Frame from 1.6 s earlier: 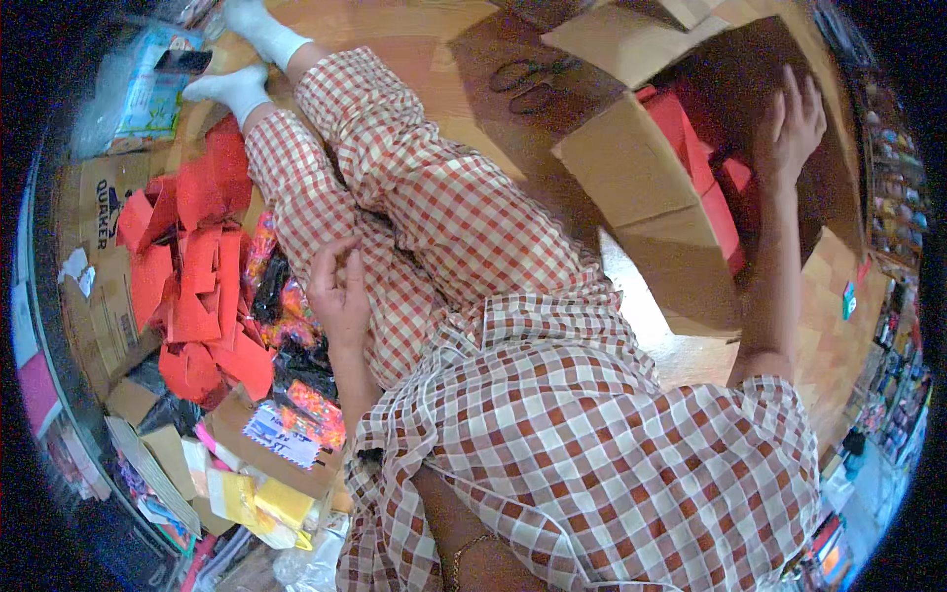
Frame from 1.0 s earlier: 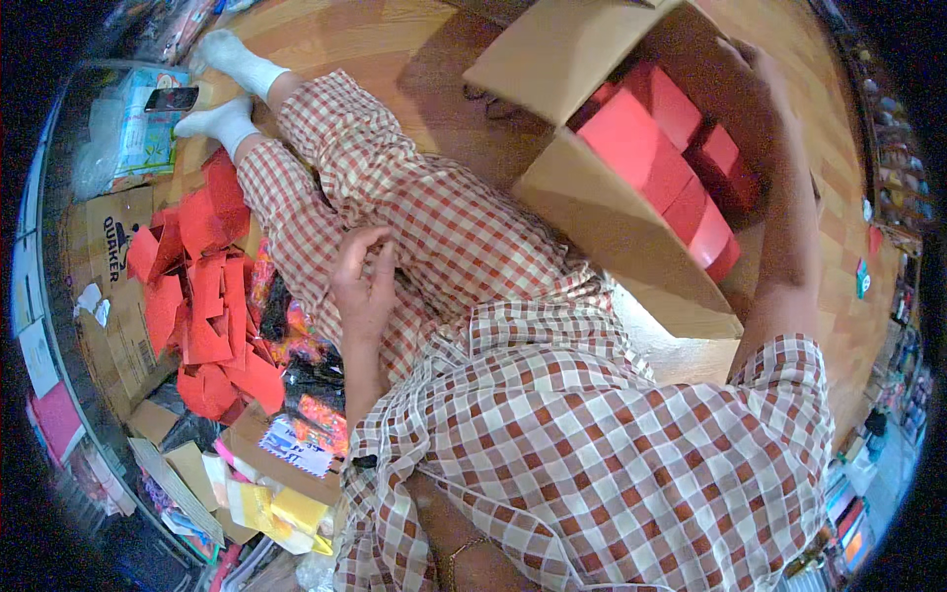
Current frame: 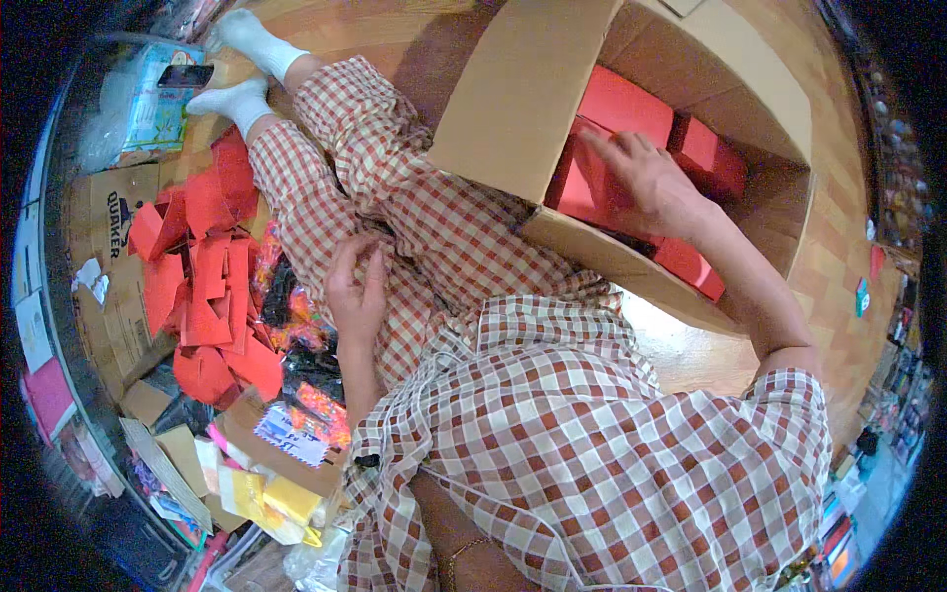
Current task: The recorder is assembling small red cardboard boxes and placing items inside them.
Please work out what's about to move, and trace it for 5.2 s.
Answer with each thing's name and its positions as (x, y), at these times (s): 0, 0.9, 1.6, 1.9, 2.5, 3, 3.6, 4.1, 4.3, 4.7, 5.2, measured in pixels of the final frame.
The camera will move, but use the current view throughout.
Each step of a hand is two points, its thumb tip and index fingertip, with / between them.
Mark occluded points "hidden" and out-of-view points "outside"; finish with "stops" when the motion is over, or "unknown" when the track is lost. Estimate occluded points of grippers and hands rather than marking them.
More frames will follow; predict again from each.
red folding box with lid: (254, 364) (254, 364) (254, 364) (254, 364) (249, 366) (236, 386) (161, 440) (259, 286) (280, 286) (296, 290) (303, 177)
closed red cardboard box: (599, 185) (612, 154) (591, 125) stops
left hand: (377, 252)/(374, 241) (377, 274)/(371, 263) (283, 320)/(278, 316) (261, 384)/(255, 386) (272, 343)/(228, 374) (242, 379)/(218, 414) (190, 493)/(176, 465) (312, 348)/(176, 353) (317, 350)/(210, 340) (338, 351)/(250, 324) (316, 293)/(294, 292)
right hand: (628, 211)/(591, 129) (668, 168)/(618, 111) (698, 54)/(666, 22) outside (174, 277)/(155, 281) (246, 231)/(238, 225) (289, 239)/(290, 230) (284, 216)/(280, 237) (302, 206)/(299, 240) (298, 233)/(299, 251) (348, 114)/(334, 120)

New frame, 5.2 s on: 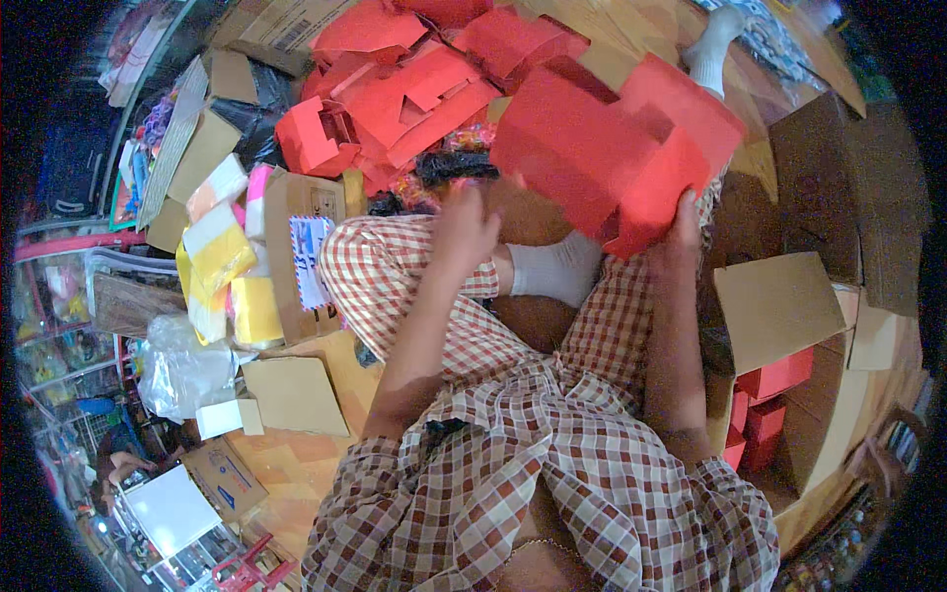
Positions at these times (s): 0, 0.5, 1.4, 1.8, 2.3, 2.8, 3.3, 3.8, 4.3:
red folding box with lid: (614, 160) (632, 154) (572, 178) (571, 179) (575, 204) (563, 204) (571, 243) (565, 252) (571, 251)
left hand: (503, 212)/(483, 187) (558, 265)/(550, 244) (503, 163)/(512, 139) (518, 171)/(519, 148) (542, 215)/(515, 163) (534, 211)/(512, 178) (530, 226)/(523, 170) (517, 214)/(513, 192) (524, 202)/(528, 192)
right hand: (692, 189)/(668, 167) (675, 210)/(670, 187) (614, 174)/(601, 168) (607, 164)/(600, 164) (614, 180)/(603, 169) (603, 207)/(603, 174) (608, 231)/(598, 207) (620, 227)/(616, 198) (603, 258)/(606, 218)

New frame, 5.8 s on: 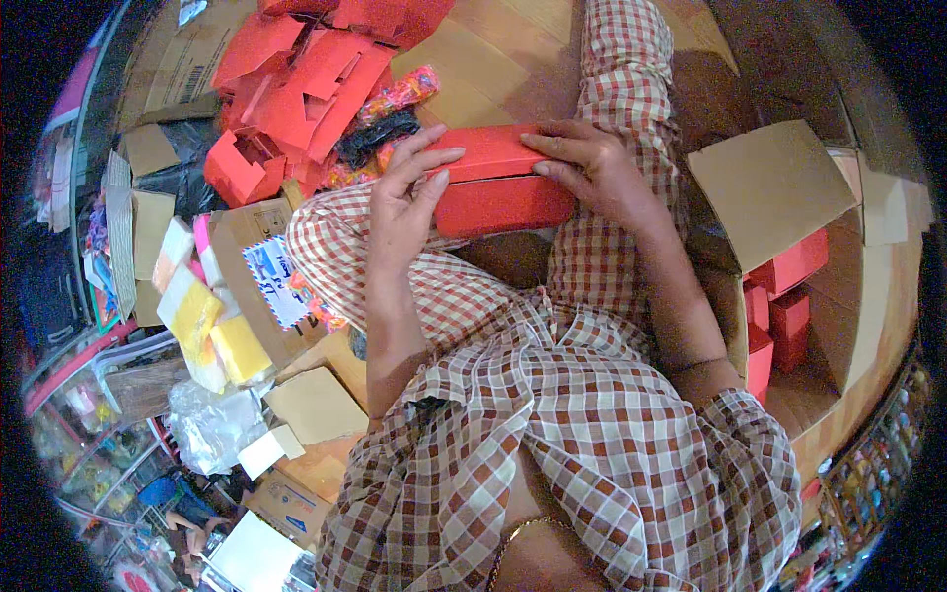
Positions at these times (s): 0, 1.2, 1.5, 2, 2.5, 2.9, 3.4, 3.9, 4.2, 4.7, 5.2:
red folding box with lid: (497, 181) (494, 178) (494, 176) (512, 186) (513, 196) (513, 200) (486, 163) (456, 167) (464, 150) (472, 138) (496, 155)
left hand: (450, 176)/(461, 156) (456, 152)/(458, 138) (470, 168)/(452, 124) (503, 206)/(466, 121) (490, 220)/(453, 129) (456, 247)/(447, 143) (399, 177)/(419, 152) (379, 176)/(400, 155) (374, 172)/(395, 147) (368, 153)/(404, 125) (458, 170)/(433, 138)
right hand: (542, 167)/(529, 140) (536, 153)/(526, 125) (535, 161)/(531, 129) (512, 178)/(502, 128) (519, 172)/(501, 136) (542, 114)/(530, 117) (627, 69)/(612, 71) (520, 189)/(514, 124) (556, 167)/(556, 96) (547, 117)/(545, 99) (531, 94)/(532, 95)

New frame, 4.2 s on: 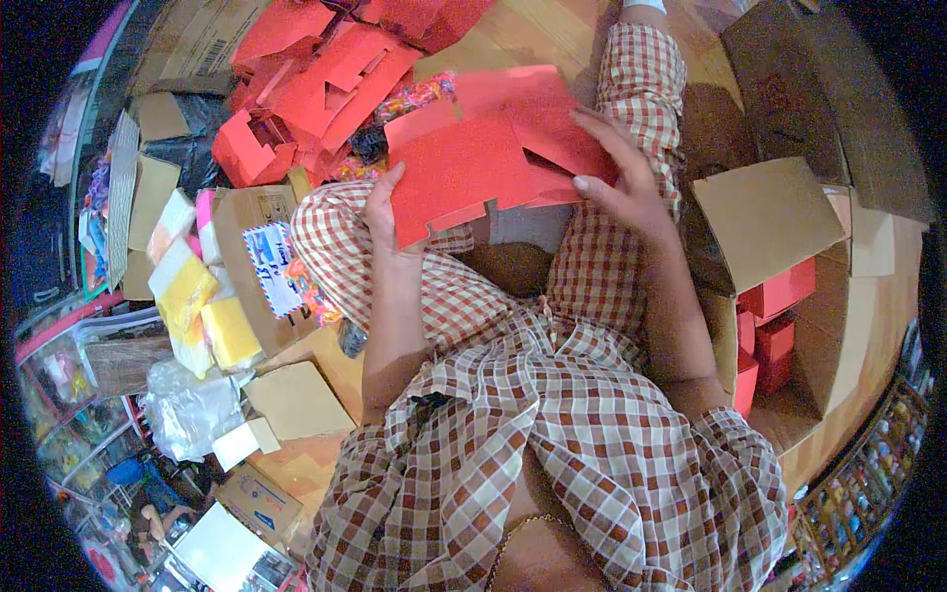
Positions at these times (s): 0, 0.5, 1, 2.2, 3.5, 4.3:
red folding box with lid: (488, 155) (500, 145) (522, 163) (495, 164) (477, 143) (497, 150)
left hand: (395, 166)/(417, 146) (398, 145)/(431, 124) (482, 173)/(458, 141) (474, 177)/(435, 131) (447, 150)/(444, 137) (471, 155)/(462, 152)
right hand: (576, 181)/(582, 116) (575, 133)/(571, 117) (568, 110)/(564, 112) (556, 135)/(527, 94) (547, 142)/(570, 84) (535, 176)/(549, 127)

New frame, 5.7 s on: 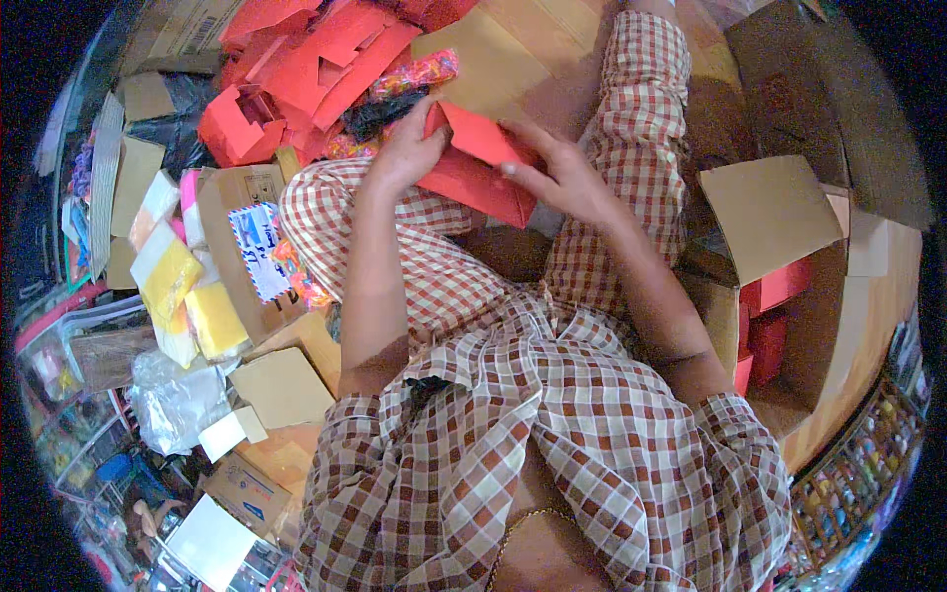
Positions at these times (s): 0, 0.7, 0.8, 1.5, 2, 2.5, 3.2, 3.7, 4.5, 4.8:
red folding box with lid: (476, 160) (476, 149) (479, 146) (499, 135) (498, 128) (526, 100) (525, 96) (516, 103) (502, 110) (491, 103)
colorful candy packet: (414, 75) (414, 75) (414, 75) (414, 75) (414, 75) (414, 75) (414, 75) (402, 68) (546, 103) (523, 96)
black plastic packet: (382, 114) (382, 114) (382, 114) (382, 114) (382, 114) (382, 114) (382, 114) (414, 94) (528, 145) (522, 140)
left hand: (455, 129)/(445, 95) (479, 183)/(410, 156) (489, 183)/(416, 156) (511, 170)/(444, 119) (516, 160)/(449, 110) (502, 163)/(548, 144) (402, 114)/(417, 67) (383, 107)/(379, 88) (494, 139)/(510, 104) (493, 155)/(495, 116)
right hand: (506, 175)/(509, 123) (504, 170)/(517, 121) (506, 166)/(522, 117) (519, 156)/(544, 122) (538, 140)/(543, 123) (584, 106)/(579, 99) (583, 99)/(584, 89) (571, 98)/(569, 84) (551, 105)/(544, 89) (534, 121)/(544, 87)

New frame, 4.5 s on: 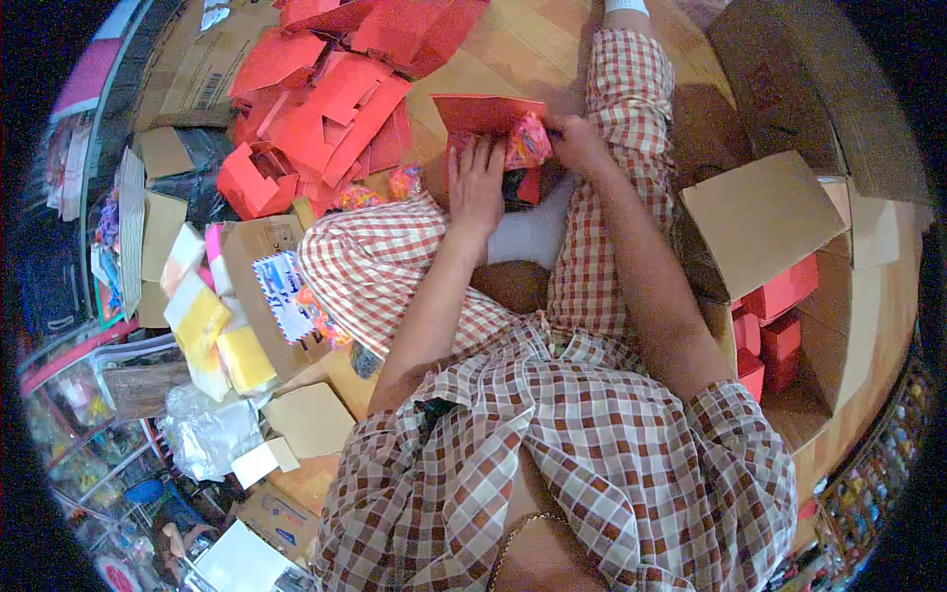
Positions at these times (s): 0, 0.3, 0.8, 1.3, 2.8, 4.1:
colorful candy packet: (524, 142) (503, 138) (499, 139) (513, 156) hidden hidden
left hand: (488, 177)/(498, 142) (490, 191)/(486, 156) (500, 194)/(485, 152) (509, 191)/(510, 146) (458, 181)/(449, 148) (462, 171)/(456, 136)
right hand: (537, 138)/(530, 122) (524, 155)/(530, 120) (538, 184)/(534, 150) (551, 162)/(541, 146) (522, 175)/(531, 125) (534, 160)/(519, 127)

